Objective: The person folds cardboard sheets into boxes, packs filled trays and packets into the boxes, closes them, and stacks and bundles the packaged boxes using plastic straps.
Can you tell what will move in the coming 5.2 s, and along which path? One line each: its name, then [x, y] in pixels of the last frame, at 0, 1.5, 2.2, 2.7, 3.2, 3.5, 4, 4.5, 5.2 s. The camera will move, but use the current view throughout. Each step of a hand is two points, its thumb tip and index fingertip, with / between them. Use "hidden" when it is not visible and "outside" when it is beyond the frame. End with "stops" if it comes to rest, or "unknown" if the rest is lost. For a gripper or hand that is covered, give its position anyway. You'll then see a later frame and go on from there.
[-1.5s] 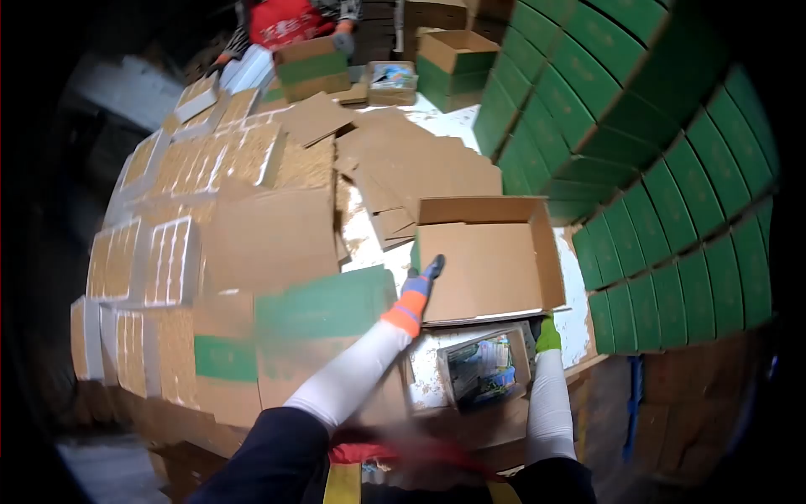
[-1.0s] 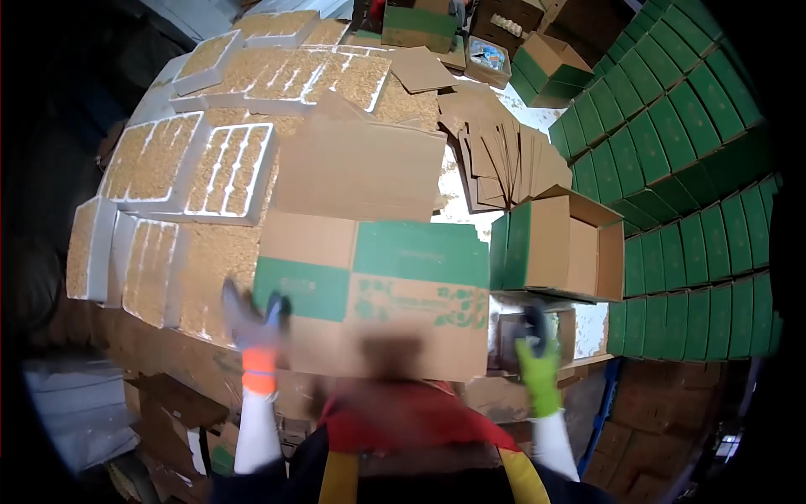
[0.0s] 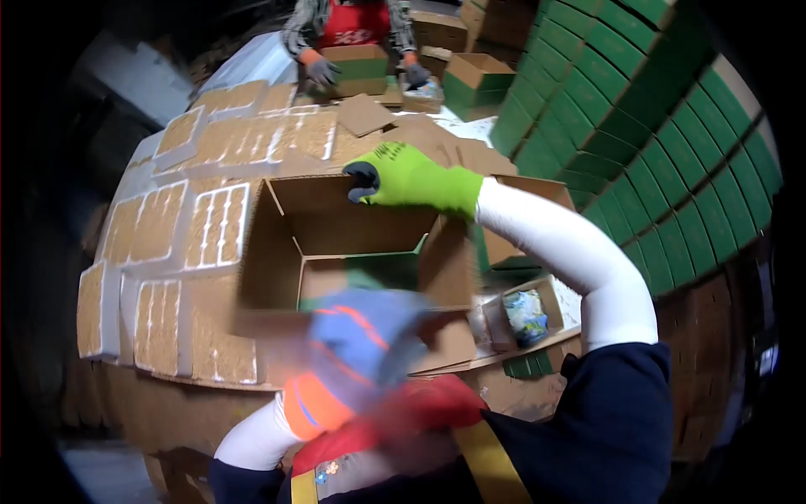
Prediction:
green and brown cardboard box: [356, 258] [370, 257] [369, 290] [361, 278] [383, 331] [383, 331] [365, 311] stops
white foam tray filled with husks: [159, 325] [159, 325] [163, 317] [190, 293] [354, 261] [369, 303] [365, 312] stops
cardboard liner sheet: [318, 207] [318, 207] [318, 207] [318, 207] [318, 207] [318, 207] [318, 207] [335, 209] [360, 193]
left hand: [389, 347]/[385, 310] [319, 341]/[268, 288] [158, 334]/[162, 366] [153, 349]/[167, 329] [263, 292]/[261, 271] [290, 318]/[279, 288] [315, 221]/[303, 199] [332, 209]/[320, 196] [332, 251]/[336, 236]
right hand: [357, 204]/[351, 179] [464, 313]/[452, 275] [382, 231]/[378, 201] [374, 200]/[373, 177] [427, 243]/[424, 212] [426, 285]/[434, 250] [413, 294]/[429, 288] [559, 284]/[570, 280] [467, 289]/[475, 266]

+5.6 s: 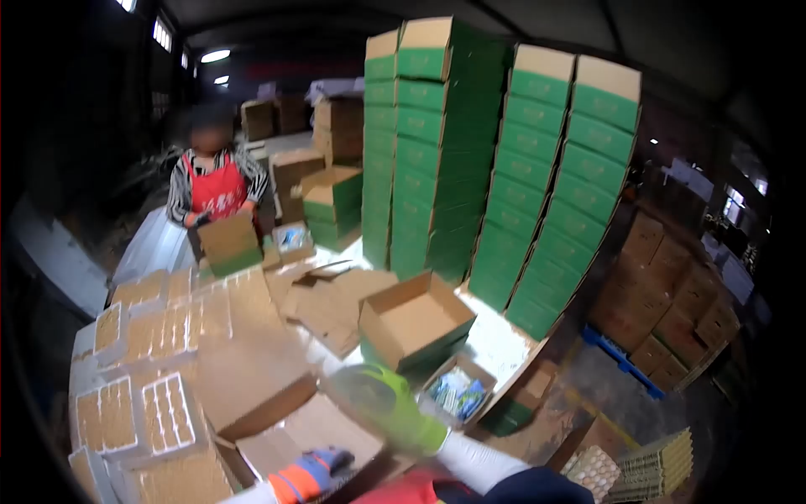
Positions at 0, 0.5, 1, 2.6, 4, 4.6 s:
cardboard liner sheet: [306, 441] [422, 296] stops
green and brown cardboard box: hidden hidden hidden [315, 437] [278, 425] [274, 414]
left hand: [344, 469]/[347, 453] outside/[271, 492] [226, 485]/[221, 479] [356, 358]/[351, 354] [298, 480]/[283, 442] [260, 429]/[257, 409]
right hand: [356, 397]/[349, 377] [370, 391]/[362, 381] [363, 397]/[356, 385] [494, 308]/[485, 304] [237, 391]/[238, 372] [326, 444]/[302, 424]

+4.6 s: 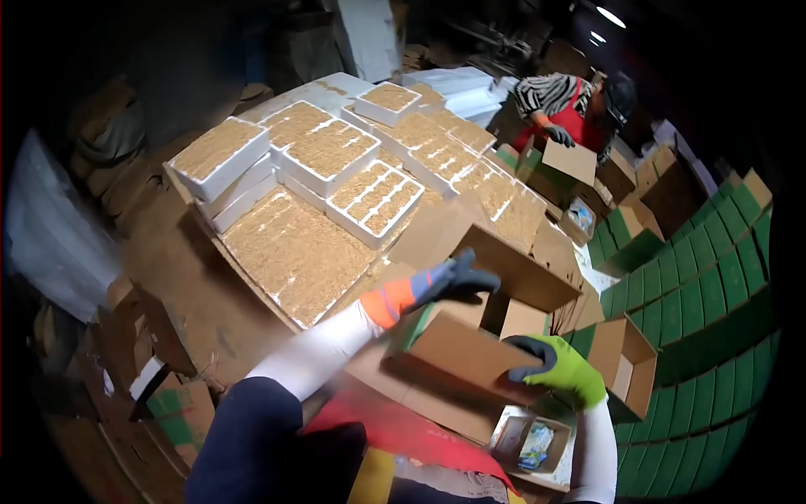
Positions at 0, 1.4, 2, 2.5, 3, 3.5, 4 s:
green and brown cardboard box: [491, 315] [478, 350] [489, 343] [502, 392] [473, 404] [485, 351] [484, 355]
white foam tray filled with husks: [315, 271] [317, 267] [309, 256] [474, 314] [485, 348] [470, 356] [472, 357]
cardboard liner sheet: [441, 231] [441, 231] [441, 231] [441, 231] [441, 231] [441, 231] [474, 241]
left hand: [479, 314]/[493, 299] [305, 289]/[270, 305] [269, 264]/[284, 261] [428, 290]/[426, 280] [482, 335]/[449, 293] [471, 337]/[466, 324] [455, 242]/[444, 212]
right hand: [511, 385]/[511, 351] [534, 335]/[554, 312] [561, 331]/[562, 321] [558, 329]/[555, 321] [546, 333]/[554, 322] [542, 332]/[557, 318] [582, 454]/[587, 450]

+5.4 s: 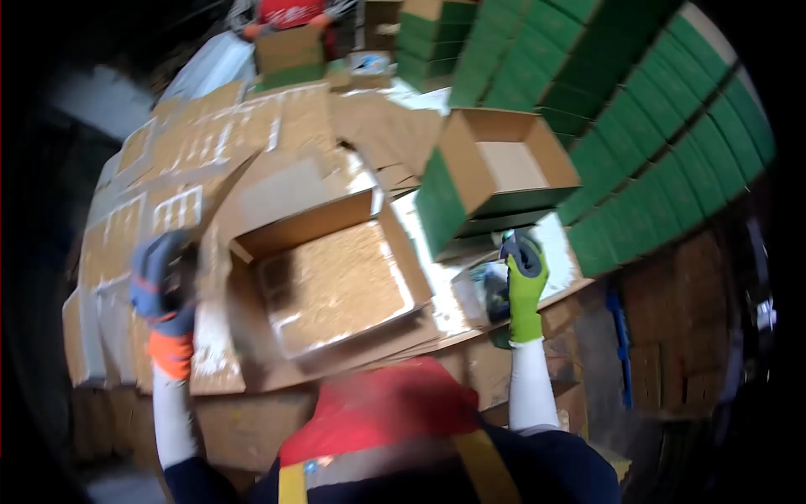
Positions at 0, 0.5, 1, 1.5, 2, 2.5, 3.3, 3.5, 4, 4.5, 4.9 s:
green and brown cardboard box: [327, 283] [327, 283] [320, 281] [454, 104] [518, 145] [515, 135] stops
cardboard liner sheet: [214, 214] [327, 282] [535, 138] stops
green and brown cardboard box: hidden hidden hidden [392, 280] [392, 280] [300, 299] [218, 315] [252, 323] [262, 248] [254, 229] [297, 271]
left hand: [190, 256]/[185, 236] [353, 321]/[348, 291] [281, 295]/[253, 277] [386, 134]/[417, 141] [441, 143]/[441, 159] [265, 364]/[223, 345] [297, 332]/[280, 310] [317, 358]/[307, 330] [275, 288]/[278, 264] [287, 264]/[271, 225] [269, 259]/[233, 239]
right hand: [494, 256]/[501, 247] [461, 246]/[459, 234] [381, 264]/[391, 242] [595, 182]/[587, 168] [551, 209]/[554, 202] [406, 319]/[432, 288] [309, 215]/[308, 189] [276, 217]/[281, 190] [345, 241]/[328, 168] [306, 188]/[290, 137] [396, 227]/[393, 204]

